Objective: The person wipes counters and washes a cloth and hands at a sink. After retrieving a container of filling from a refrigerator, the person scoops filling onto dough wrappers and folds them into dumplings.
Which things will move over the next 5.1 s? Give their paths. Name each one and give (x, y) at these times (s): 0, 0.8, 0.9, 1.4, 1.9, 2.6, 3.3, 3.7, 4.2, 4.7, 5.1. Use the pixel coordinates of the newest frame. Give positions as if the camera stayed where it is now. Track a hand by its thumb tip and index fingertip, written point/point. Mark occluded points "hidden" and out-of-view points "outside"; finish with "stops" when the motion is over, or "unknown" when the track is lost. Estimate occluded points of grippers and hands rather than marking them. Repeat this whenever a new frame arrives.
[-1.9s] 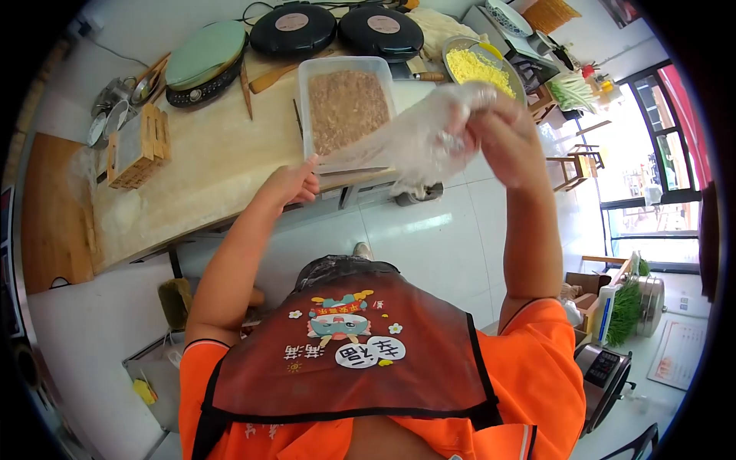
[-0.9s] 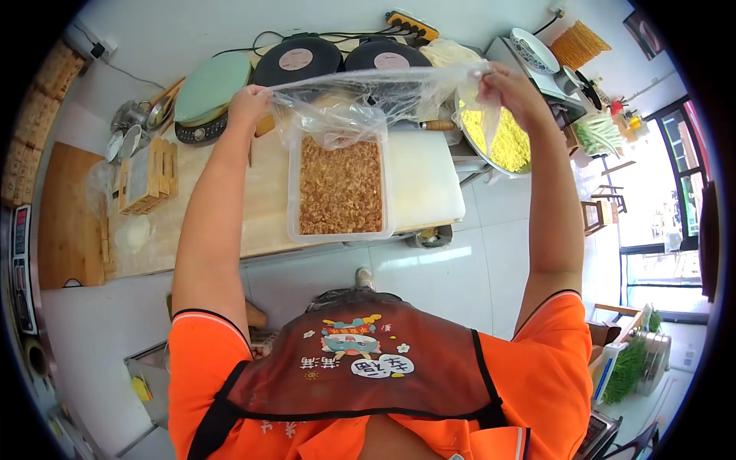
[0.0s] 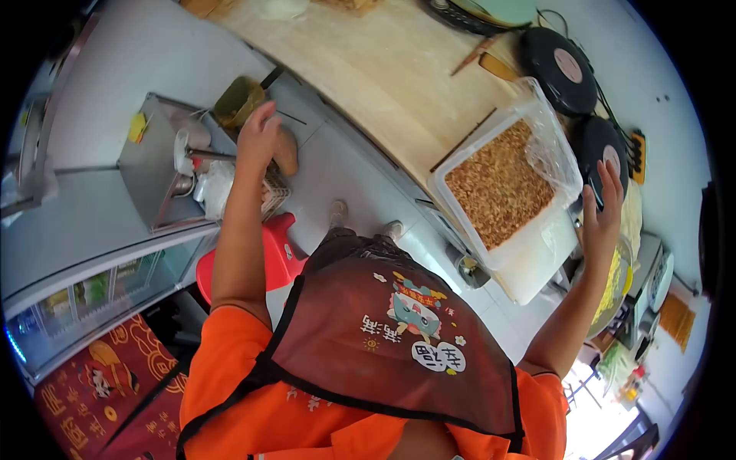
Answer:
dark wooden chopstick: (292, 118) (292, 118) (292, 118) (292, 118) (292, 118) (298, 115) (189, 104) (154, 177) stops
yellow cloth: (138, 127) (138, 127) (138, 127) (138, 127) (138, 127) (138, 127) (138, 127) (138, 127) (138, 127) (121, 130) (94, 149)
left hand: (274, 118)/(273, 104) (177, 196)/(177, 191) (159, 185)/(159, 181) (189, 127)/(181, 117) (200, 123)/(179, 120) (200, 126)/(184, 122) (127, 151)/(124, 148) (116, 231)/(119, 229) (151, 247)/(153, 245) (156, 232)/(160, 231) (91, 171)/(98, 159)
right hand: (589, 188)/(599, 165) (293, 185)/(295, 176) (293, 178)/(297, 171) (299, 144)/(303, 142) (302, 129)/(307, 124) (302, 128)/(307, 126) (194, 125)/(197, 121) (159, 184)/(164, 176) (138, 157)/(145, 149) (114, 124)/(117, 121) (76, 140)/(80, 142)

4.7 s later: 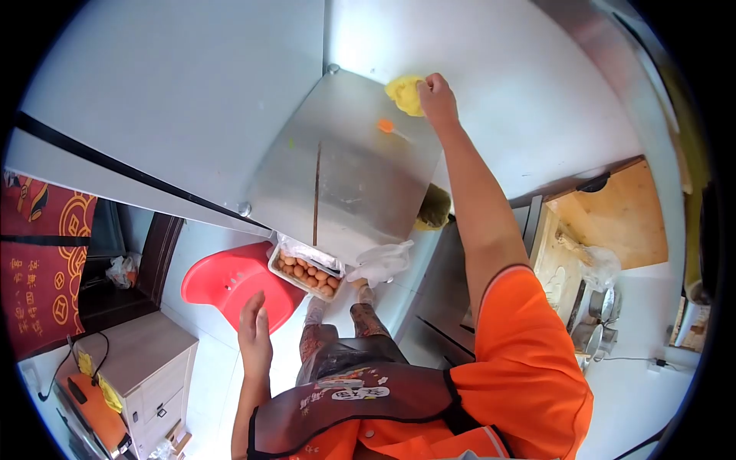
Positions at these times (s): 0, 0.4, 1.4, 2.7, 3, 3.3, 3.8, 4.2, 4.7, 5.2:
dark wooden chopstick: (317, 193) (317, 193) (317, 193) (317, 193) (317, 193) (317, 193) (317, 193) (317, 193) (317, 193) (274, 235)
dark wooden chopstick: outside outside outside outside outside outside (482, 456) (432, 369) (326, 186) (284, 225)
yellow cloth: (406, 94) (452, 210) outside outside outside outside outside (432, 415) (396, 216) (359, 143)
left hand: (262, 310)/(261, 294) (392, 212)/(412, 200) outside outside outside outside outside (405, 366)/(405, 371) (310, 222)/(300, 218) (287, 277)/(287, 278)
right hand: (422, 83)/(424, 85) (507, 134)/(492, 144) outside outside outside outside outside (466, 408)/(452, 396) (378, 219)/(388, 194) (337, 167)/(346, 139)

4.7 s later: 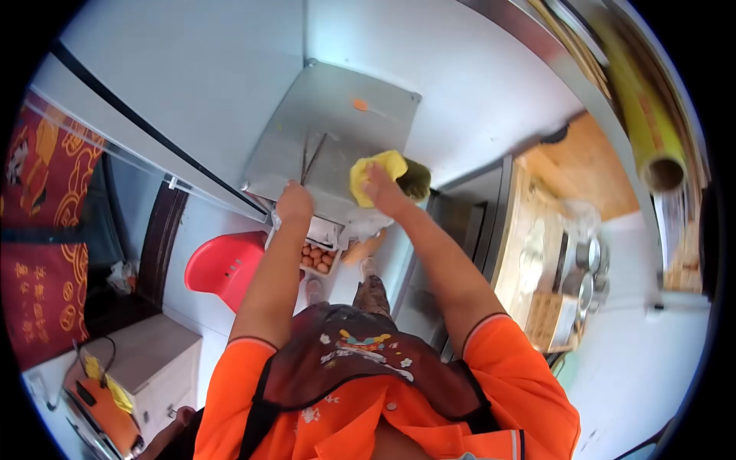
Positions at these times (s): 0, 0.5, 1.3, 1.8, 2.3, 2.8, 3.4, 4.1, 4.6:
dark wooden chopstick: (305, 158) (273, 200) (259, 242) (273, 207) (258, 228) (322, 239) (366, 228) (260, 276) (248, 265)
dark wooden chopstick: (314, 159) (277, 189) (272, 231) (276, 206) (261, 229) (325, 238) (370, 227) (267, 271) (252, 258)
yellow cloth: (377, 176) (339, 118) (291, 167) (305, 164) (304, 155) (383, 99) (351, 198) (342, 93) (291, 200)
orange basting brush: (362, 106) (362, 106) (362, 106) (363, 96) (368, 98) (373, 101) (342, 216) (315, 227) (295, 237)
left hand: (303, 189)/(293, 188) (286, 234)/(285, 237) (282, 279)/(282, 281) (304, 233)/(306, 226) (290, 252)/(292, 247) (319, 261)/(317, 251) (362, 249)/(362, 243) (282, 290)/(285, 287) (275, 285)/(281, 280)
right hand: (362, 181)/(369, 160) (322, 141)/(328, 117) (302, 194)/(285, 181) (382, 104)/(381, 96) (305, 187)/(292, 169) (375, 106)/(379, 92) (350, 210)/(350, 194) (331, 93)/(345, 87) (301, 218)/(296, 211)

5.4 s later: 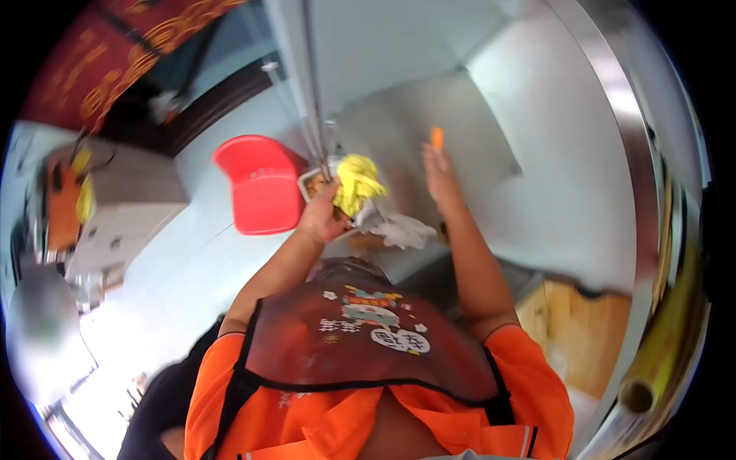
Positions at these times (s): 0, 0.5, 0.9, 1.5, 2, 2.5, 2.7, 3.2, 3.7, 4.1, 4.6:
dark wooden chopstick: (316, 144) (219, 215) (137, 206) (121, 142) (140, 68) (147, 13) outside outside outside outside outside
dark wooden chopstick: (323, 141) (223, 206) (143, 194) (126, 134) (146, 64) (151, 13) outside outside outside hidden hidden
yellow cloth: (358, 184) (257, 228) (157, 228) (146, 159) (120, 88) outside hidden hidden outside outside outside
orange basting brush: (437, 139) (451, 154) (451, 154) (451, 154) (451, 154) hidden hidden hidden hidden hidden hidden
red curtain panel with cartoon figure: (173, 17) (173, 17) (173, 17) (173, 17) (173, 17) outside outside outside hidden hidden hidden
left hand: (341, 180)/(354, 178) (240, 228)/(256, 216) (143, 231)/(154, 223) (122, 157)/(130, 157) (130, 83)/(132, 90) (133, 28)/(137, 33) (140, 2)/(145, 5) outside outside outside outside
right hand: (428, 153)/(426, 145) (299, 218)/(291, 190) (165, 210)/(171, 196) (153, 148)/(158, 144) (122, 76)/(123, 66) outside unknown

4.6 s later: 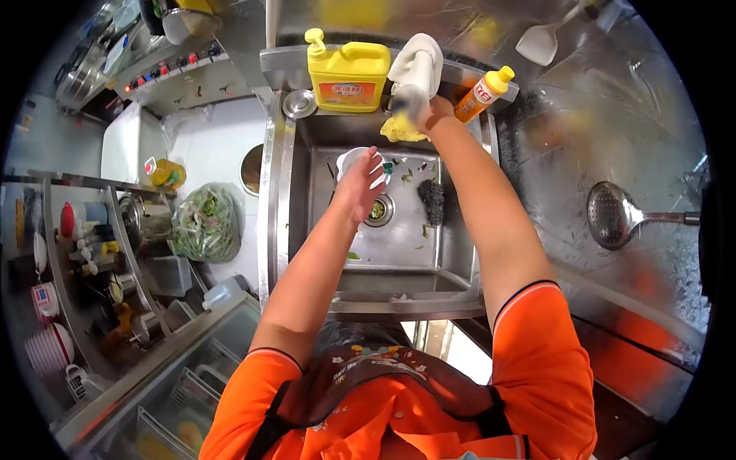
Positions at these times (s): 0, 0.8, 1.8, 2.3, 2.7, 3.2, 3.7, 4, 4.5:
yellow cloth: (403, 128) (400, 167) (398, 181) (387, 163) (382, 175) (386, 172) (383, 194) (387, 152) (378, 173)
left hand: (367, 152)/(375, 151) (372, 141)/(379, 139) (386, 147)/(397, 156) (358, 148)/(364, 150) (380, 155)/(390, 161) (373, 150)/(387, 159) (380, 161)/(388, 170) (375, 135)/(383, 134) (366, 142)/(390, 154)
right hand: (406, 112)/(412, 102) (407, 135)/(408, 141) (417, 153)/(422, 154) (409, 168)/(407, 142) (381, 165)/(387, 166) (344, 195)/(351, 196) (373, 165)/(383, 164) (416, 147)/(412, 135) (376, 178)/(371, 161)

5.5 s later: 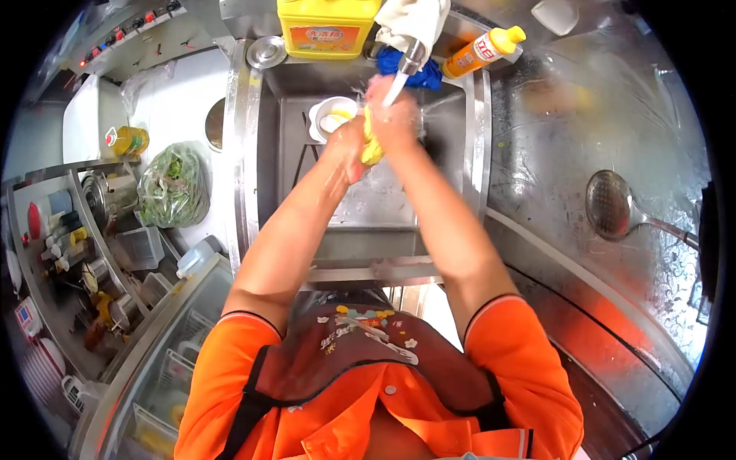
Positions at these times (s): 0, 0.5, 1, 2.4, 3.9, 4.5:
yellow cloth: (370, 140) (358, 125) (359, 102) (364, 119) (349, 122) (387, 174)
left hand: (361, 105)/(375, 114) (352, 95)/(378, 95) (337, 80)/(347, 67) (353, 108)/(367, 109) (360, 133)/(368, 124) (387, 203)/(381, 195)
right hand: (371, 94)/(371, 94) (367, 119)/(371, 85) (365, 138)/(370, 116) (324, 155)/(321, 150) (398, 33)/(396, 31) (399, 174)/(391, 153)

